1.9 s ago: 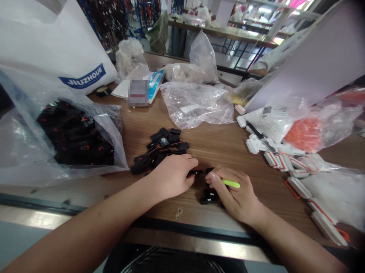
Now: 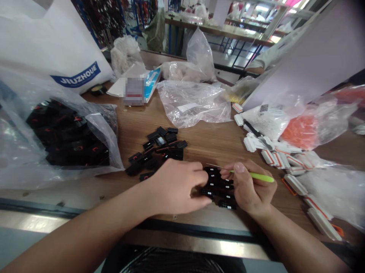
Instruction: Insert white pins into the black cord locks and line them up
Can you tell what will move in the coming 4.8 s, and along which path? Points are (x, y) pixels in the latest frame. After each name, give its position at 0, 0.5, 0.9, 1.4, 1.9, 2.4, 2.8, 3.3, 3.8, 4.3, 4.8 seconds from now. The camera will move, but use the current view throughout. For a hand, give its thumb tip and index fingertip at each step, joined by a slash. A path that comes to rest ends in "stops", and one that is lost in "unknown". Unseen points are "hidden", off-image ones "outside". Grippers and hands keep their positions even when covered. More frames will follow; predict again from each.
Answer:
green-handled pick tool: (251, 175) (253, 176) (258, 176) (230, 178) (229, 178) (230, 179) (223, 180) (229, 179) (223, 178) (259, 178) (261, 178)
black cord lock: (206, 193) (207, 202) (193, 174) (191, 175) (193, 175) (193, 174) (194, 175) (193, 175) (194, 175) (182, 170) (171, 165)
black cord lock: (212, 185) (212, 185) (212, 185) (212, 185) (212, 185) (212, 185) (212, 185) (212, 185) (212, 185) (212, 185) (215, 193)
left hand: (208, 198)/(199, 188) (205, 204)/(200, 205) (192, 176)/(195, 177) (191, 174)/(192, 178) (191, 176)/(191, 179) (191, 175)/(190, 178) (190, 177)/(191, 179) (190, 176)/(190, 179) (191, 176)/(191, 179) (206, 189)/(203, 181) (208, 195)/(206, 193)
right hand: (235, 166)/(224, 169) (235, 166)/(224, 169) (243, 166)/(229, 168) (216, 173)/(209, 179) (216, 173)/(210, 179) (216, 173)/(210, 180) (208, 176)/(206, 185) (214, 174)/(208, 182) (208, 176)/(205, 184) (241, 166)/(229, 170) (244, 166)/(231, 170)

